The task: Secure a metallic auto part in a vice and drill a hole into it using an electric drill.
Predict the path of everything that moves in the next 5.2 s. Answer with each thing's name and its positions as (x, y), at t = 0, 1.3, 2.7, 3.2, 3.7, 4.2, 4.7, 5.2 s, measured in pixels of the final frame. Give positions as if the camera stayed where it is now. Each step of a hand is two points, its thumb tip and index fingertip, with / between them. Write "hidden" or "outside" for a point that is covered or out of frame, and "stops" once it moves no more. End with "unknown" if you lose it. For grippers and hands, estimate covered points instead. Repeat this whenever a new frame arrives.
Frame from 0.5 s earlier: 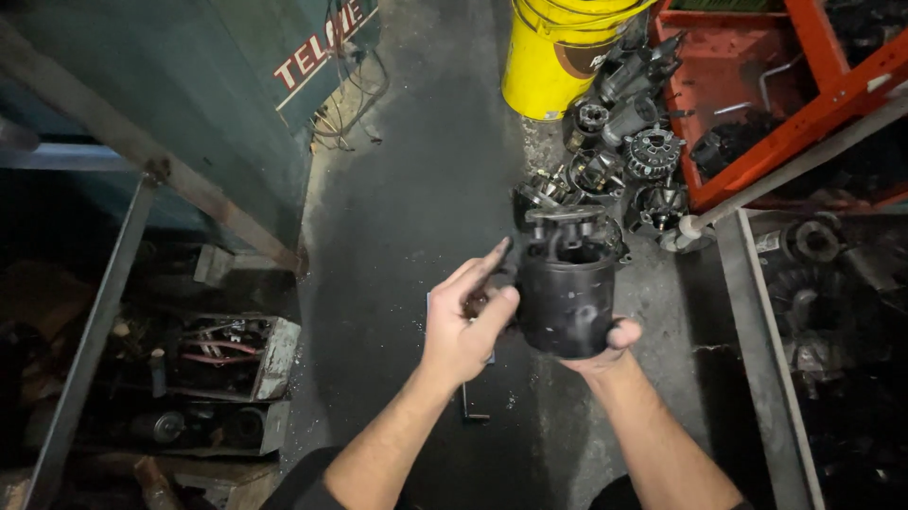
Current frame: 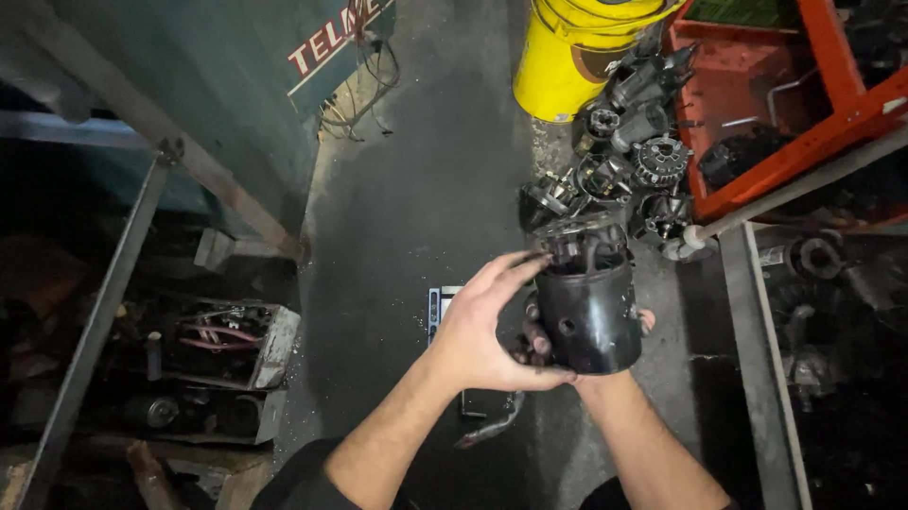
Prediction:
black cylindrical starter motor housing with cable: (586, 303) (491, 284) (473, 279) (483, 274) (472, 269) (474, 251) (500, 270) (516, 274)
left hand: (565, 380)/(547, 262) (447, 255)/(511, 260) (422, 269)/(497, 258) (431, 264)/(490, 248) (422, 258)/(492, 249) (520, 292)/(485, 238) (535, 306)/(485, 225) (541, 314)/(502, 234)
right hand: (655, 323)/(548, 278) (532, 330)/(529, 268) (564, 310)/(562, 271) (498, 364)/(489, 319) (489, 375)/(478, 310) (502, 410)/(508, 352) (525, 369)/(541, 357) (563, 304)/(596, 302)

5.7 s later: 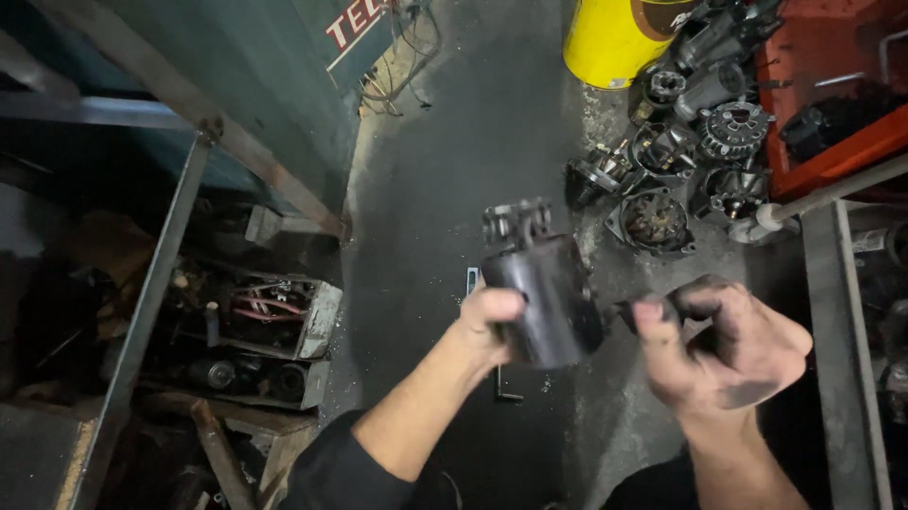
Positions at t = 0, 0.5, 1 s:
black cylindrical starter motor housing with cable: (538, 290) (488, 251) (488, 258)
left hand: (527, 311)/(566, 255) (431, 238)/(511, 215) (429, 244)/(519, 221)

